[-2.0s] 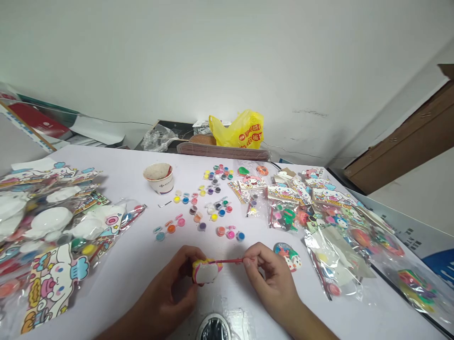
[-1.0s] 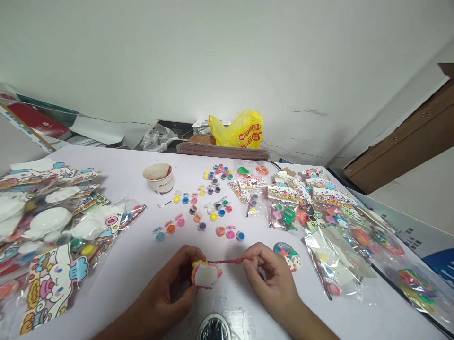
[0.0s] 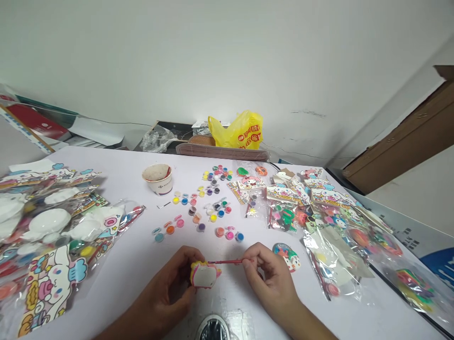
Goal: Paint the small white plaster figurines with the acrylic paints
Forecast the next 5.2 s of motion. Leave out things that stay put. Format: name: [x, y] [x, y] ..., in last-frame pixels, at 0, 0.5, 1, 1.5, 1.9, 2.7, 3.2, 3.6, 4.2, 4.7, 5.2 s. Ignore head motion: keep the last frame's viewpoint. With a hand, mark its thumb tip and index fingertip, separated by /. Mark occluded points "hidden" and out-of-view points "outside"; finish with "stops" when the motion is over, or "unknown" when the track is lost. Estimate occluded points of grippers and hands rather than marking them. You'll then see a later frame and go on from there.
small white plaster figurine with yellow and pink paint: [204, 275] [206, 278] [206, 278] [206, 278] [206, 278] [189, 241] [186, 238] [191, 246] stops
thin red paintbrush: [228, 262] [226, 264] [225, 266] [225, 266] [225, 267] [222, 237] [216, 235] [227, 241] [223, 250] [220, 255] [219, 256]
left hand: [201, 279]/[202, 272] [202, 285]/[206, 276] [203, 284]/[207, 277] [202, 285]/[207, 275] [203, 286]/[206, 274] [191, 247]/[189, 235] [186, 243]/[186, 233] [189, 252]/[192, 237] [189, 252]/[193, 238] stops
right hand: [244, 259]/[247, 272] [241, 262]/[242, 273] [240, 262]/[243, 276] [239, 264]/[244, 277] [239, 264]/[243, 277] [237, 234]/[237, 249] [232, 228]/[232, 252] [238, 242]/[238, 259] [236, 250]/[239, 265] [231, 255]/[235, 267] [230, 256]/[236, 268]

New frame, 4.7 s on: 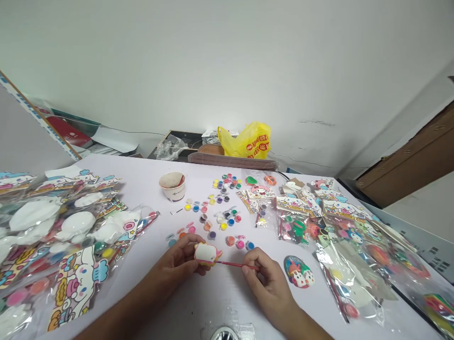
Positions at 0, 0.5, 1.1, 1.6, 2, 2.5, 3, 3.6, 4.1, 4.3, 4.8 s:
small white plaster figurine with yellow and pink paint: [206, 253] [206, 254] [206, 254] [207, 256] [209, 260] stops
thin red paintbrush: [232, 264] [231, 265] [232, 265] [232, 269] [232, 274] [233, 275] [235, 273] [236, 274] [237, 270] [238, 271] [239, 262]
left hand: [203, 260]/[206, 246] [204, 261]/[206, 248] [203, 261]/[206, 246] [205, 261]/[207, 250] [205, 265]/[208, 255] [206, 267]/[209, 256] [206, 268]/[210, 257] [207, 269]/[210, 258] [206, 268]/[210, 257] [210, 268]/[212, 261] [207, 268]/[210, 257]
right hand: [243, 265]/[247, 278] [242, 266]/[248, 279] [244, 265]/[250, 279] [243, 268]/[250, 283] [241, 271]/[250, 285] [243, 273]/[253, 286] [244, 270]/[254, 284] [245, 270]/[255, 285] [247, 268]/[255, 285] [250, 266]/[257, 283] [250, 259]/[255, 277]

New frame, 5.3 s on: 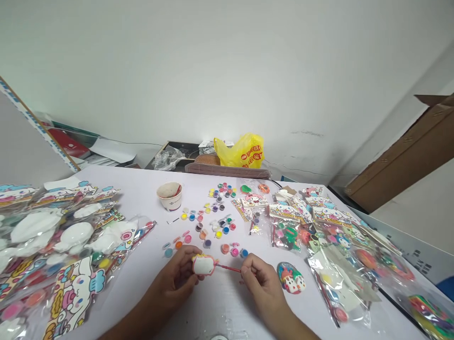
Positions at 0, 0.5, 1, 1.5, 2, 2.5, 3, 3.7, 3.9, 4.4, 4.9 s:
thin red paintbrush: [232, 269] [258, 244] [245, 251] [247, 248] [239, 245] [242, 230] [181, 183] hidden hidden hidden hidden
left hand: [201, 272]/[200, 259] [198, 273]/[202, 259] [200, 274]/[203, 261] [202, 280]/[205, 265] [200, 282]/[206, 268] [199, 283]/[207, 267] [196, 287]/[206, 267] [195, 292]/[210, 263] [195, 290]/[209, 264] stops
right hand: [242, 264]/[246, 282] [263, 247]/[260, 252] [255, 254]/[252, 260] [260, 250]/[259, 268] [255, 249]/[253, 260] [254, 232]/[254, 242] [192, 180]/[193, 183] [164, 190]/[169, 186] [163, 191]/[169, 188] [165, 191]/[171, 189] [169, 192]/[174, 190]

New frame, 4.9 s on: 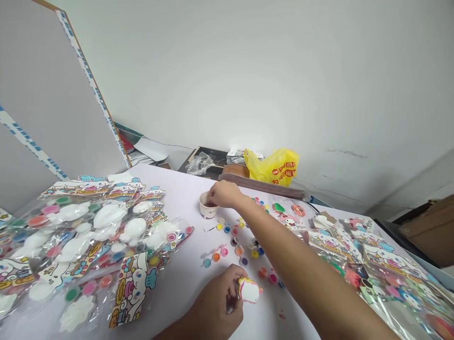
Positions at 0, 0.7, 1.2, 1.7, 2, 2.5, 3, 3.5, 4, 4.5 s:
small white plaster figurine with yellow and pink paint: [250, 291] [250, 290] [248, 292] [248, 291] [248, 290] [249, 292] [245, 281] [246, 282] [246, 282] [250, 294]
thin red paintbrush: hidden [206, 202] [216, 197] [277, 223] [278, 222] hidden hidden hidden hidden [206, 195]
left hand: [235, 308]/[247, 286] [236, 307]/[248, 284] [235, 307]/[248, 285] [238, 306]/[246, 289] [239, 305]/[246, 287] [234, 305]/[246, 285] [238, 296]/[241, 275] [236, 297]/[241, 276] [238, 299]/[242, 276] [237, 311]/[248, 289]
right hand: [209, 200]/[213, 198] [209, 200]/[214, 200] [214, 194]/[218, 193] [273, 221]/[273, 229] [279, 225]/[280, 235] [206, 199]/[209, 197] [210, 204]/[213, 201] [212, 202]/[216, 198] [210, 204]/[211, 199] [206, 199]/[211, 196]

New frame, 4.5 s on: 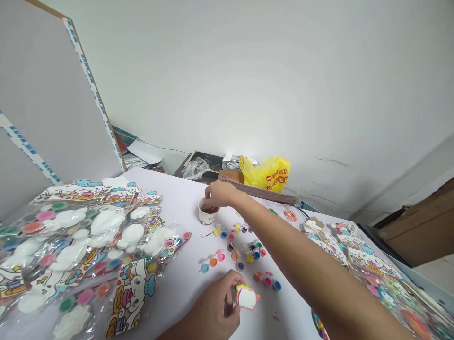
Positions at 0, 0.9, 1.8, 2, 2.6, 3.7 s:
small white plaster figurine with yellow and pink paint: [247, 297] [246, 298] [248, 305] [248, 307] [251, 316] [243, 289]
thin red paintbrush: [204, 200] [220, 195] [272, 269] [277, 277] [267, 280] [278, 275]
left hand: [235, 314]/[245, 292] [235, 313]/[245, 291] [238, 319]/[247, 303] [237, 318]/[245, 304] [240, 328]/[251, 313] [235, 300]/[238, 277]
right hand: [205, 204]/[209, 201] [223, 196]/[229, 203] [281, 277]/[288, 292] [290, 291]/[297, 304] [281, 293]/[281, 305] [293, 282]/[285, 298]

